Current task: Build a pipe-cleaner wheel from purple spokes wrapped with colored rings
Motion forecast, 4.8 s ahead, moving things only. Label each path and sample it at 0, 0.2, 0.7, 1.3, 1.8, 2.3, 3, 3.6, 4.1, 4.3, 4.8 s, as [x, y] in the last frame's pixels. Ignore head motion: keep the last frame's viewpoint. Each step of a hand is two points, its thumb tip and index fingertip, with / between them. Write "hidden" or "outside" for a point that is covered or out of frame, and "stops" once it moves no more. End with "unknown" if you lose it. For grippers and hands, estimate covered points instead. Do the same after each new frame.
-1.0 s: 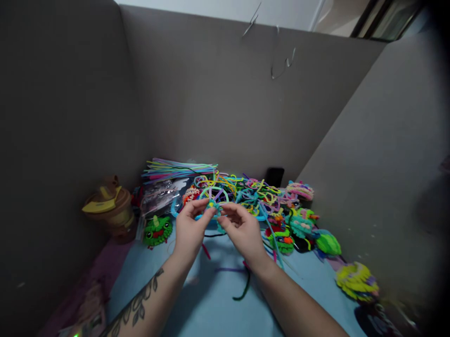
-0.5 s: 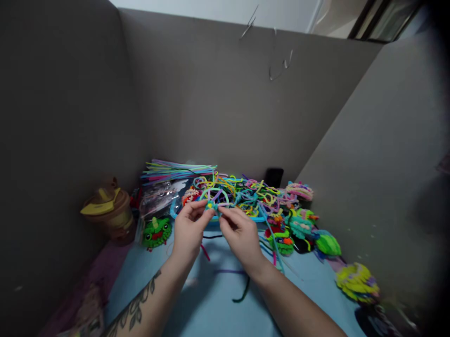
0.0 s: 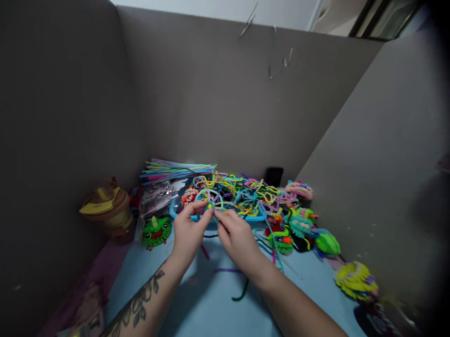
pipe-cleaner wheel with purple spokes: [209, 202] [208, 204] [220, 205] [218, 205] [222, 208] [223, 207] [218, 203] [222, 207] [221, 209] [222, 209] [218, 204]
left hand: [211, 209]/[208, 204] [210, 210]/[208, 204] [215, 210]/[210, 203] [219, 218]/[219, 212] [216, 221]/[219, 216] [218, 214]/[213, 204] [216, 213]/[214, 205] [216, 219]/[211, 209] [214, 222]/[210, 213] [215, 222]/[211, 209] [209, 207]/[203, 198]
right hand: [221, 223]/[208, 212] [219, 223]/[210, 214] [221, 214]/[221, 210] [222, 217]/[226, 223] [223, 215]/[225, 216] [229, 206]/[230, 215] [219, 212]/[219, 208] [213, 218]/[214, 218] [210, 223]/[209, 221] [210, 223]/[208, 219] [234, 230]/[232, 225]

